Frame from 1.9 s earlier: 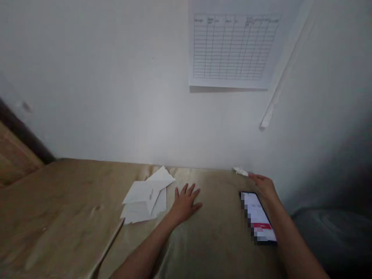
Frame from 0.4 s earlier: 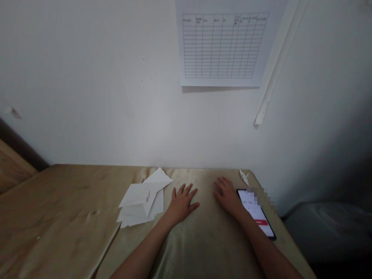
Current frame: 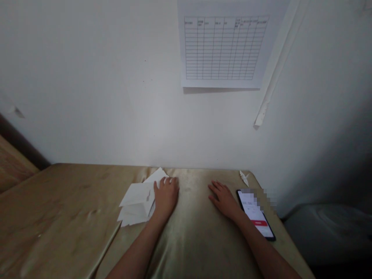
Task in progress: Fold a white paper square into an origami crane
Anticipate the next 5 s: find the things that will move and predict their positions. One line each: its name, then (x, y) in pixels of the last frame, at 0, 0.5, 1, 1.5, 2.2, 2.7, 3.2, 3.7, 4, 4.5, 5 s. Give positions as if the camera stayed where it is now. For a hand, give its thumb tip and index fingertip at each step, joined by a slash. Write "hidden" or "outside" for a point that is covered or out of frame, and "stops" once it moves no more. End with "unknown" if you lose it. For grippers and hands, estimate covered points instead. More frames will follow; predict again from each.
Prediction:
white paper square: (158, 177) (156, 179) (156, 179) (157, 179) (160, 180) (160, 180) (160, 181) (160, 180) (166, 181) (165, 177) (159, 170)
left hand: (177, 187)/(177, 179) (162, 185)/(162, 184) (159, 184)/(161, 186) (162, 184)/(162, 186) (163, 189)/(163, 189) (156, 195)/(160, 188) (156, 196)/(159, 189) (156, 189)/(158, 190) (165, 194)/(164, 192) (159, 188)/(159, 188) (157, 177)/(154, 179)

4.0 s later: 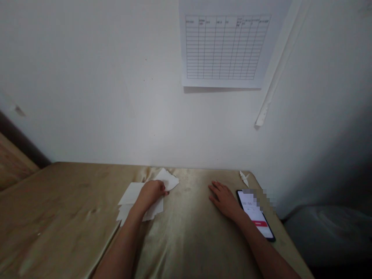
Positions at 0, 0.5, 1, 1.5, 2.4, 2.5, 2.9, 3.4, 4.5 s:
white paper square: (166, 181) (164, 177) (158, 170) (199, 190) (202, 199) stops
left hand: (165, 194)/(163, 191) (158, 188)/(159, 187) (156, 176)/(154, 179) (192, 194)/(194, 196) (199, 200)/(201, 190) (200, 200)/(200, 188) (199, 198)/(200, 186) (199, 199)/(197, 185) (196, 202)/(193, 186)
right hand: (211, 197)/(209, 186) (211, 197)/(209, 186) (211, 197)/(209, 186) (217, 188)/(214, 181) (208, 198)/(203, 190) (209, 197)/(202, 191) (209, 198)/(203, 187) (211, 194)/(212, 183) (213, 199)/(209, 188)

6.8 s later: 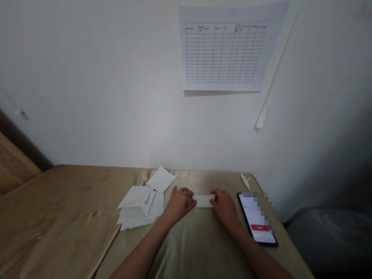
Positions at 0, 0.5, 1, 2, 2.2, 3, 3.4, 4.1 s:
right hand: (214, 200)/(212, 193) (214, 200)/(211, 193) (213, 201)/(212, 193) (214, 205)/(213, 202) stops

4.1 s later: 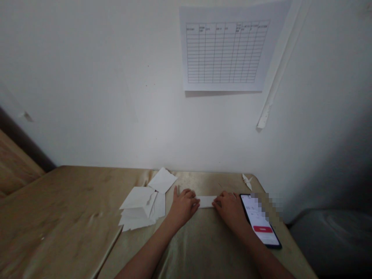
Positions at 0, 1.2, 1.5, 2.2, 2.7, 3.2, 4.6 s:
left hand: (199, 205)/(200, 204) (199, 210)/(199, 200) (195, 210)/(198, 200) (192, 209)/(198, 201) (203, 208)/(199, 200) (205, 208)/(199, 198) (194, 208)/(198, 203)
right hand: (215, 202)/(215, 204) (212, 206)/(216, 200) (217, 207)/(216, 199) (222, 207)/(216, 199) (210, 207)/(210, 196) (209, 208)/(209, 195) (220, 203)/(212, 197)

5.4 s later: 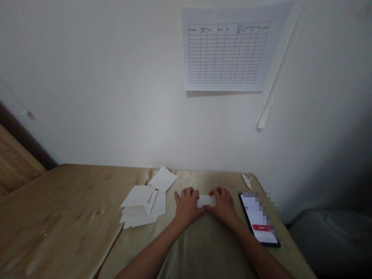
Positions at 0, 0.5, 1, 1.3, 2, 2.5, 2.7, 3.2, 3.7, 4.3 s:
white paper square: (205, 201) (205, 201) (205, 202) (205, 201) (204, 201) (204, 200) (204, 200) (204, 199) (204, 192) (203, 199)
left hand: (204, 207)/(199, 198) (198, 209)/(198, 199) (193, 209)/(198, 200) (192, 209)/(197, 200) (195, 208)/(197, 193) (195, 207)/(197, 194) (196, 207)/(197, 194) (195, 207)/(198, 194) (198, 197)/(199, 195) (195, 203)/(202, 196)
right hand: (208, 207)/(211, 195) (216, 208)/(212, 194) (221, 208)/(213, 194) (222, 207)/(214, 194) (216, 206)/(213, 194) (216, 204)/(213, 194) (216, 203)/(213, 194) (216, 200)/(213, 193) (217, 200)/(212, 198) (212, 203)/(206, 197)

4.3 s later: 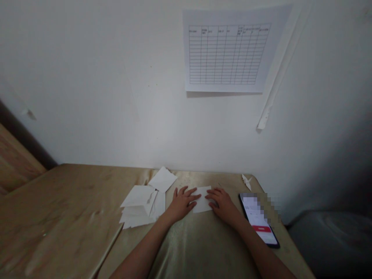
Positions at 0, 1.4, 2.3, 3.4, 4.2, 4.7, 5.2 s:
left hand: (195, 204)/(201, 197) (196, 205)/(198, 196) (195, 212)/(199, 200) (197, 220)/(200, 199) (196, 219)/(198, 203) (195, 204)/(195, 204) (198, 202)/(197, 201)
right hand: (211, 204)/(205, 197) (210, 206)/(205, 196) (210, 205)/(204, 199) (208, 212)/(202, 199) (206, 222)/(204, 206) (213, 206)/(207, 203) (213, 198)/(210, 200)

